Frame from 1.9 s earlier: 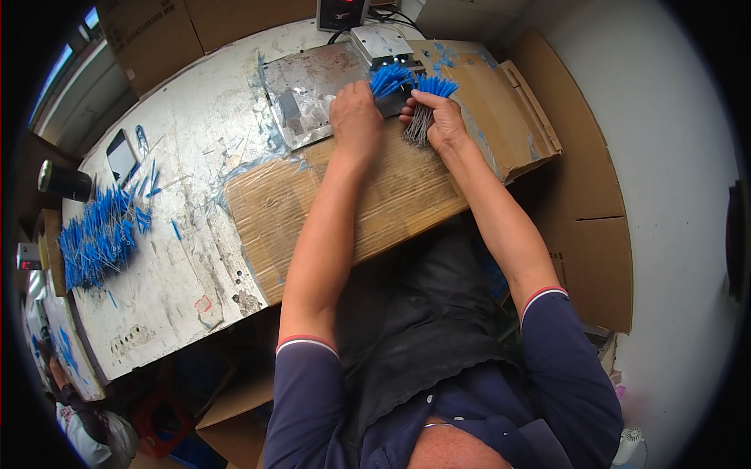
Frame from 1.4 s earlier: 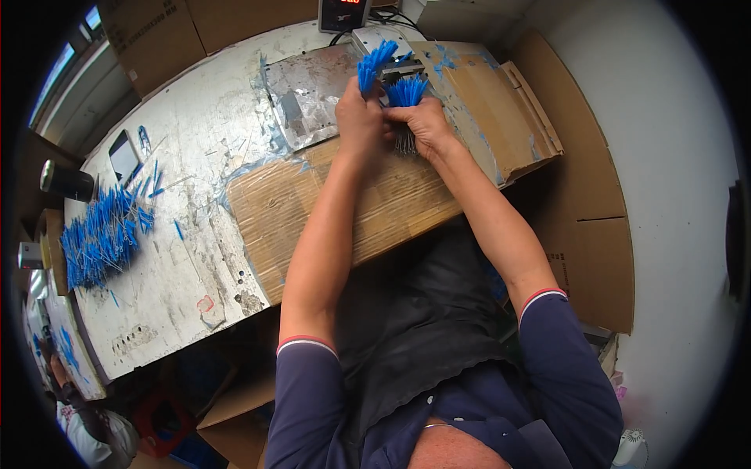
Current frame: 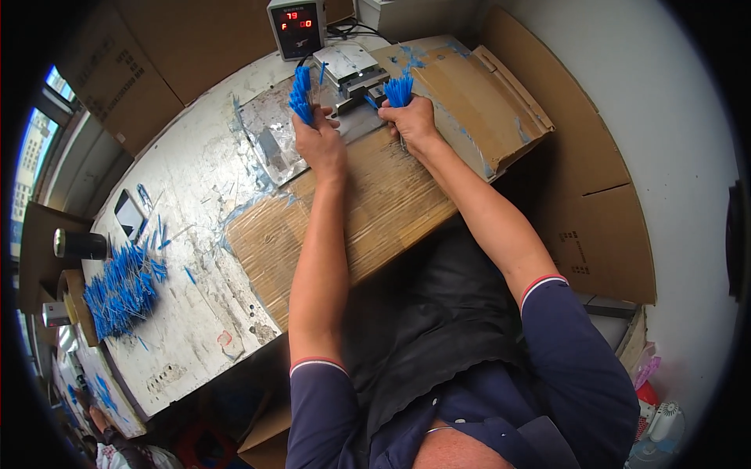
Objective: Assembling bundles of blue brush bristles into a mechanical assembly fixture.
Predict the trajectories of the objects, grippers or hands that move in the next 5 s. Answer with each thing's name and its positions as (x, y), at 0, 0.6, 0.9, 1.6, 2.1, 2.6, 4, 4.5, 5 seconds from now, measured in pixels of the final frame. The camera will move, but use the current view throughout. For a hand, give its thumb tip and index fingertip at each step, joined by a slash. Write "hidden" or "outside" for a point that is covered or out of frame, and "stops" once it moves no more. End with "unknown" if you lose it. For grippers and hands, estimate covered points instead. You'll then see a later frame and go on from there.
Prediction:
bundle of blue brushes with wire stems: (302, 100) (300, 101) (302, 101) (327, 106) (345, 103) (312, 101) (323, 98) (320, 99) (338, 96)
left hand: (319, 109)/(319, 109) (314, 108)/(312, 108) (317, 108)/(313, 108) (328, 126)/(328, 119) (337, 120)/(335, 114) (326, 116)/(320, 110) (336, 112)/(333, 109) (327, 111)/(324, 108) (337, 116)/(333, 109)

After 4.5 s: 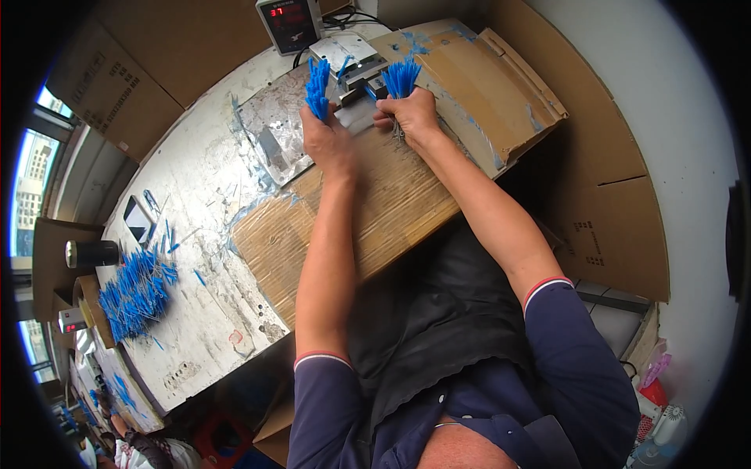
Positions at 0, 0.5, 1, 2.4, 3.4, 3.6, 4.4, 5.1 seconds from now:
bundle of blue brushes with wire stems: (318, 95) (337, 90) (358, 91) (325, 87) (342, 88) (343, 88) (337, 87) (333, 88)
left hand: (326, 107)/(322, 104) (337, 111)/(333, 104) (345, 116)/(344, 106) (335, 102)/(333, 97) (339, 110)/(335, 104) (339, 111)/(336, 105) (335, 114)/(330, 102) (331, 110)/(326, 104)
right hand: (378, 100)/(385, 101) (389, 100)/(387, 99) (388, 106)/(385, 107) (373, 122)/(377, 116) (392, 104)/(391, 100) (394, 103)/(397, 99) (389, 111)/(394, 106) (382, 95)/(390, 94)

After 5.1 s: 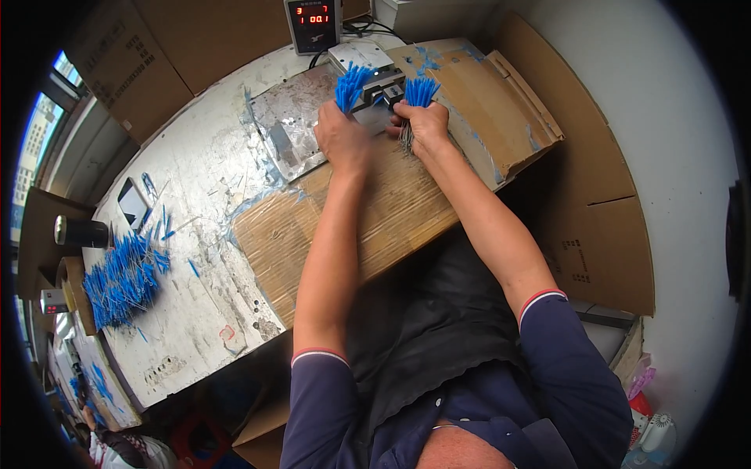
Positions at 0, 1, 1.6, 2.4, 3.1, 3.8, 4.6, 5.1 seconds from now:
bundle of blue brushes with wire stems: (349, 91) (348, 90) (345, 89) (363, 96) (334, 91) (352, 93) (366, 88) (310, 92)
bundle of blue brushes with wire stems: (417, 104) (416, 108) (409, 100) (410, 105) (407, 96) (420, 110) (400, 115) (426, 109)
left hand: (345, 112)/(340, 106) (351, 113)/(345, 104) (342, 111)/(337, 103) (352, 119)/(349, 106) (335, 111)/(328, 106) (348, 112)/(343, 109) (371, 103)/(370, 97) (329, 101)/(328, 100)
right hand: (395, 104)/(402, 104) (397, 119)/(403, 111) (390, 107)/(397, 100) (387, 118)/(398, 112) (385, 102)/(394, 102) (402, 114)/(404, 110) (379, 116)/(382, 115) (405, 110)/(406, 111)

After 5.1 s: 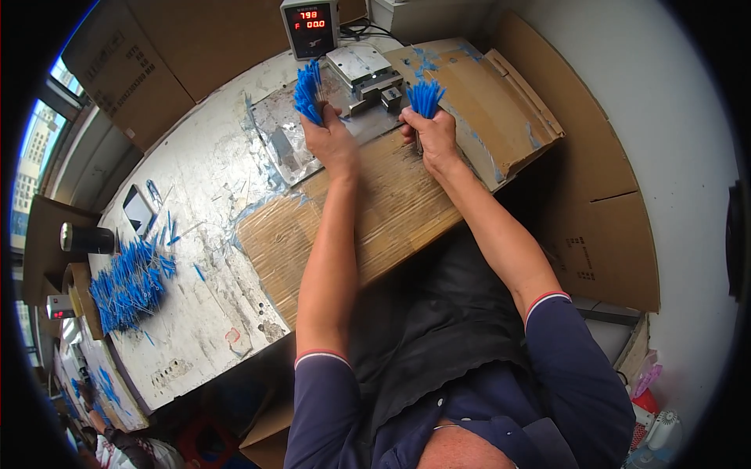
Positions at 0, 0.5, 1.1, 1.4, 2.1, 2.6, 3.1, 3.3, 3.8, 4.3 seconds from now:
bundle of blue brushes with wire stems: (309, 97) (321, 96) (333, 94) (357, 96) (357, 98) (334, 93) (345, 94) (352, 95) (365, 99) (335, 94)
bundle of blue brushes with wire stems: (424, 110) (408, 109) (407, 102) (418, 107) (408, 109) (406, 103) (411, 103) (411, 108) (413, 113) (405, 103)
left hand: (327, 106)/(327, 104) (338, 105)/(339, 105) (339, 107)/(329, 106) (353, 117)/(348, 110) (351, 119)/(347, 110) (338, 111)/(331, 108) (345, 113)/(339, 108) (348, 115)/(344, 109) (355, 121)/(351, 110) (340, 113)/(331, 107)
right hand: (402, 112)/(404, 113) (388, 123)/(394, 115) (391, 113)/(397, 108) (402, 111)/(401, 107) (388, 116)/(395, 108) (388, 111)/(394, 106) (394, 104)/(396, 106) (396, 110)/(395, 109) (398, 119)/(404, 120) (390, 115)/(394, 116)

